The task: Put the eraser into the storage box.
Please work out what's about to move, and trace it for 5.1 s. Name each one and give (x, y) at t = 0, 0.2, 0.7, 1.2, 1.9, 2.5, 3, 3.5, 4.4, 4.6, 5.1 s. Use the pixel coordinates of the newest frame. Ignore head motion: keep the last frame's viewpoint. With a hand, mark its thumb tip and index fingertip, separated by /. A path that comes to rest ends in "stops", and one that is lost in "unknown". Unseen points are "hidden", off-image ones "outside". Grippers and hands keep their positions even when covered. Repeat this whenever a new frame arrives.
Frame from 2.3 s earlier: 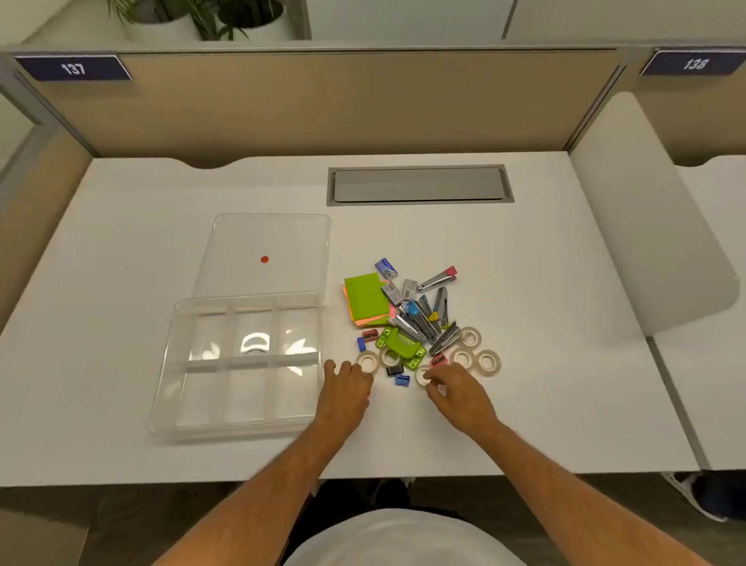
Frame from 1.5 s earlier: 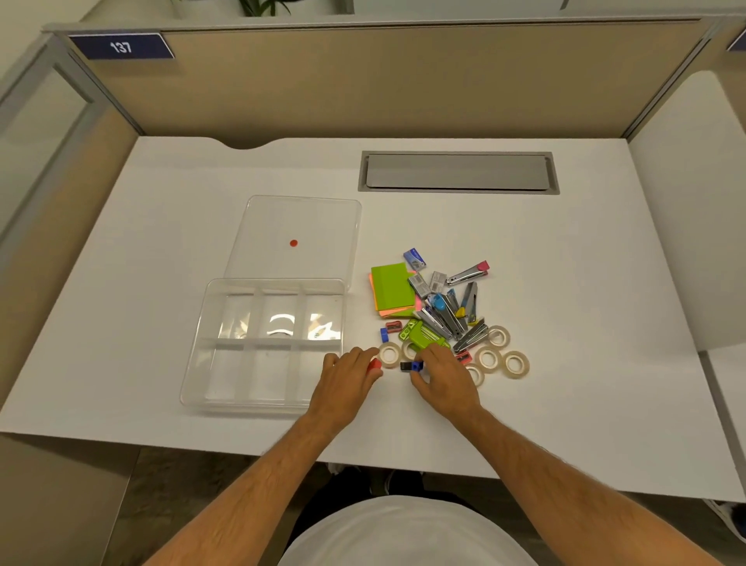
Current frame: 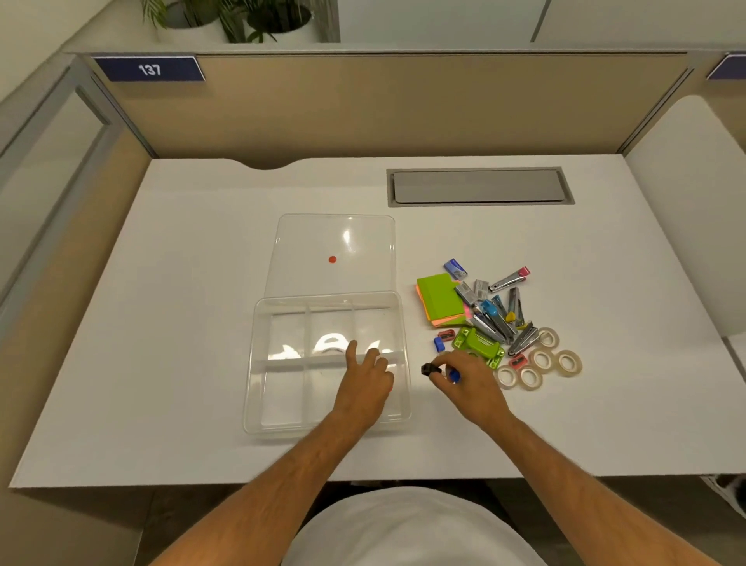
black pencil sharpener: (429, 369) (424, 368) (390, 371) (384, 377) (372, 374) stops
blue pencil sharpener: (453, 375) (446, 372) (411, 372) (406, 375) (400, 393) (395, 408) stops
blue pencil sharpener: (439, 344) (439, 344) (439, 344) (439, 344) (439, 344) (439, 344) (439, 344) (478, 341) (533, 359) (531, 359) (525, 359)
red pencil sharpener: (446, 335) (446, 335) (446, 335) (446, 335) (446, 335) (446, 335) (446, 335) (446, 335) (449, 337) (450, 337) (452, 352)
left hand: (368, 406)/(369, 395) (370, 402)/(369, 389) (391, 383)/(390, 364) (376, 391)/(373, 357) (363, 397)/(346, 353) (362, 397)/(346, 354) (377, 379)/(367, 342) (440, 346)/(448, 328) (442, 344)/(452, 326) (443, 347)/(450, 333) (448, 359)/(453, 344)
right hand: (430, 375)/(433, 368) (421, 376)/(427, 372) (391, 381)/(395, 371) (387, 383)/(387, 371) (395, 382)/(385, 376) (413, 359)/(411, 352) (434, 345)/(448, 339) (471, 349)/(485, 347) (529, 362)/(521, 353) (528, 364)/(516, 355) (518, 364)/(516, 362)

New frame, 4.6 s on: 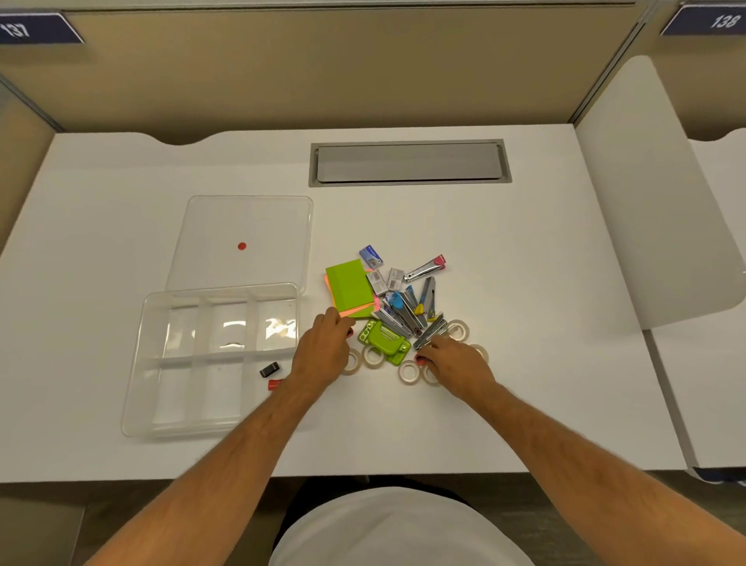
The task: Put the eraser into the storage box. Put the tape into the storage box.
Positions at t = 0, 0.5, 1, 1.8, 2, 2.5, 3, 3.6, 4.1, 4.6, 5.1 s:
blue pencil sharpener: (432, 355) (426, 355) (420, 354) (333, 361) (316, 369) (288, 372) (282, 372) (289, 372) stops
red pencil sharpener: (349, 333) (342, 351) (316, 357) (265, 390) (267, 390) (255, 388) (253, 387) (264, 385) stops
red pencil sharpener: (422, 361) (417, 358) (415, 359) (323, 357) (308, 364) (268, 407) stops
left hand: (337, 344)/(347, 328) (335, 358)/(344, 342) (309, 365)/(320, 346) (262, 402)/(265, 355) (268, 401)/(269, 362) (255, 389)/(255, 375) (248, 396)/(247, 381) (267, 394)/(265, 375) (274, 390)/(274, 366) (367, 393)/(371, 372) (397, 395)/(409, 374)
right hand: (429, 360)/(420, 350) (419, 360)/(420, 356) (415, 359)/(417, 354) (311, 370)/(316, 361) (286, 375)/(297, 359) (271, 386)/(270, 371) (284, 384)/(267, 345) (287, 375)/(283, 358) (320, 372)/(320, 367) (414, 387)/(414, 383) (458, 401)/(455, 380)

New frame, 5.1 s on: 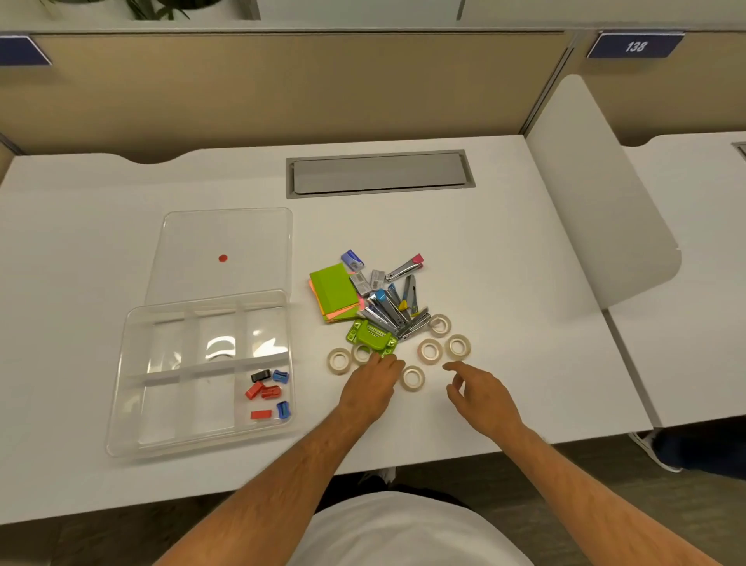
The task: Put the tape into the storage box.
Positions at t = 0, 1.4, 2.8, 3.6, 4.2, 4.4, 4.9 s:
roll of clear tape: (339, 361) hidden (190, 392) (185, 394) (181, 395) (177, 397) (194, 397)
roll of clear tape: (413, 378) (418, 379) (231, 372) (235, 377) (211, 393) (215, 404) (228, 408)
left hand: (389, 388)/(399, 367) (344, 367)/(346, 337) (202, 401)/(187, 358) (217, 410)/(209, 369) (181, 409)/(171, 380) (176, 412)/(165, 382) (190, 411)/(189, 381)
right hand: (447, 386)/(443, 367) (413, 394)/(410, 359) (217, 381)/(229, 363) (215, 386)/(234, 367) (190, 415)/(195, 387) (203, 421)/(200, 386) (209, 409)/(210, 361)

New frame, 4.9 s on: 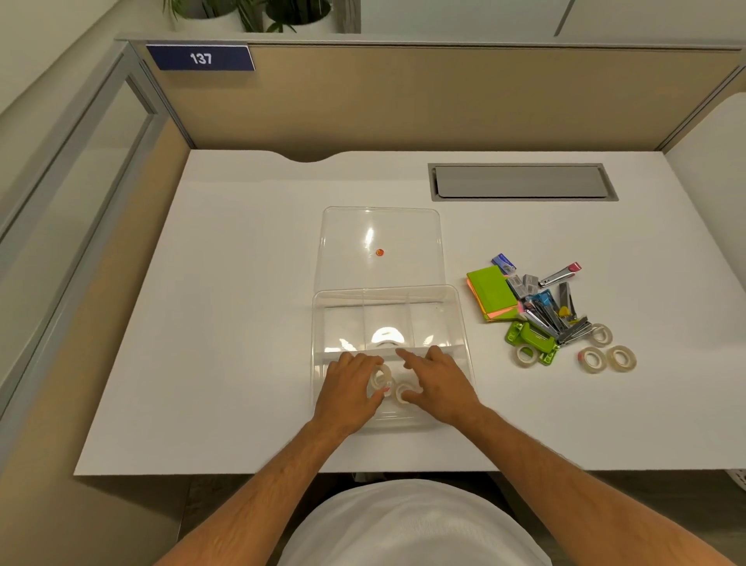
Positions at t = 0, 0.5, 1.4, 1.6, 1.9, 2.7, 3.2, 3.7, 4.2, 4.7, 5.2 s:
roll of clear tape: (527, 355) (527, 355) (527, 355) (527, 355) (527, 355) (529, 373) (549, 367) (584, 343) (587, 347) (575, 354) (557, 362)
roll of clear tape: (621, 358) (621, 358) (621, 358) (621, 358) (621, 358) (622, 358) (614, 358) (593, 341) (574, 350) (572, 354) (554, 363)
left hand: (387, 391)/(382, 362) (382, 390)/(385, 363) (502, 358)/(493, 341) (539, 361)/(526, 342) (552, 371)/(533, 345) (544, 386)/(530, 355) (568, 368)/(550, 348) (605, 351)/(587, 332) (616, 360)/(591, 327) (598, 369)/(586, 338) (575, 377)/(564, 345)
right hand: (402, 391)/(401, 346) (426, 383)/(423, 363) (511, 366)/(501, 357) (551, 371)/(540, 351) (600, 381)/(596, 342) (640, 368)/(634, 352) (627, 372)/(632, 331) (613, 340)/(609, 314) (589, 348)/(581, 322) (605, 357)/(602, 347) (594, 374)/(598, 362)

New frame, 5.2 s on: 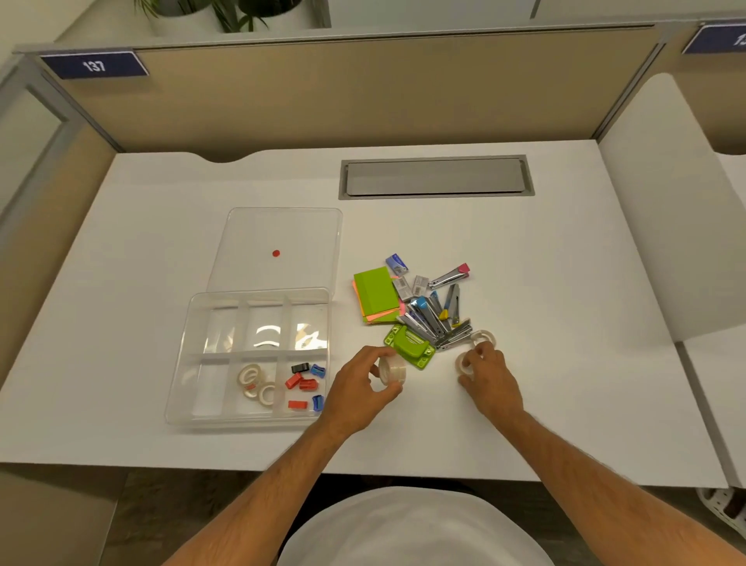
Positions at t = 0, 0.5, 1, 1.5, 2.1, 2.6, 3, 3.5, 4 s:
roll of clear tape: (387, 370) (310, 377) (248, 381) (267, 371) (226, 386) (233, 382) (237, 382) (243, 383) (247, 383)
roll of clear tape: (466, 363) (404, 364) (335, 376) (323, 383) (262, 384) (267, 368) stops
roll of clear tape: (397, 370) (323, 376) (259, 379) (277, 372) (236, 383) (240, 380) (249, 376) stops
left hand: (403, 386)/(395, 353) (320, 395)/(315, 363) (251, 397)/(250, 367) (262, 386)/(263, 357) (227, 403)/(218, 371) (239, 402)/(229, 373) (253, 401)/(249, 368) (291, 378)/(288, 351) (380, 371)/(378, 345)
right hand: (463, 380)/(471, 367) (395, 383)/(401, 372) (317, 396)/(322, 389) (303, 402)/(308, 395) (241, 404)/(238, 371) (251, 397)/(253, 368) (269, 386)/(270, 367) (311, 375)/(311, 354) (437, 365)/(434, 348)

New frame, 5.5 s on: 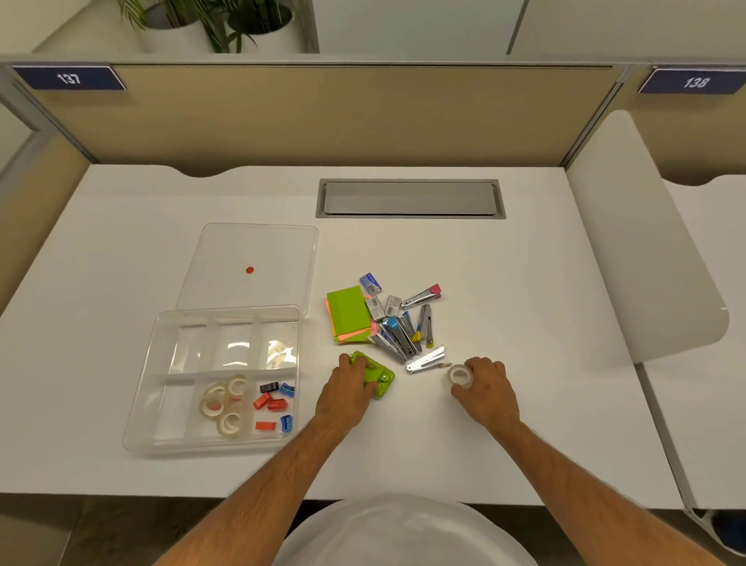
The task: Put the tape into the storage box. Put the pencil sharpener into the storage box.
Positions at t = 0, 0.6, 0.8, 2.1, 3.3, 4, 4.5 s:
roll of clear tape: (460, 376) (355, 352) (302, 352) (215, 402) (212, 401) (217, 398) (221, 395)
green hole punch: (373, 373) (309, 362) (260, 366) (162, 411) (167, 409) stops
left hand: (374, 381)/(364, 361) (300, 368)/(300, 350) (245, 375)/(249, 355) (151, 428)/(164, 399) (154, 417)/(172, 395) (235, 382)/(248, 373) (322, 371)/(330, 362)
right hand: (458, 388)/(465, 377) (355, 368)/(362, 343) (304, 369)/(312, 342) (221, 411)/(227, 386) (215, 411)/(228, 386) (264, 392)/(265, 375) (364, 370)/(362, 360)

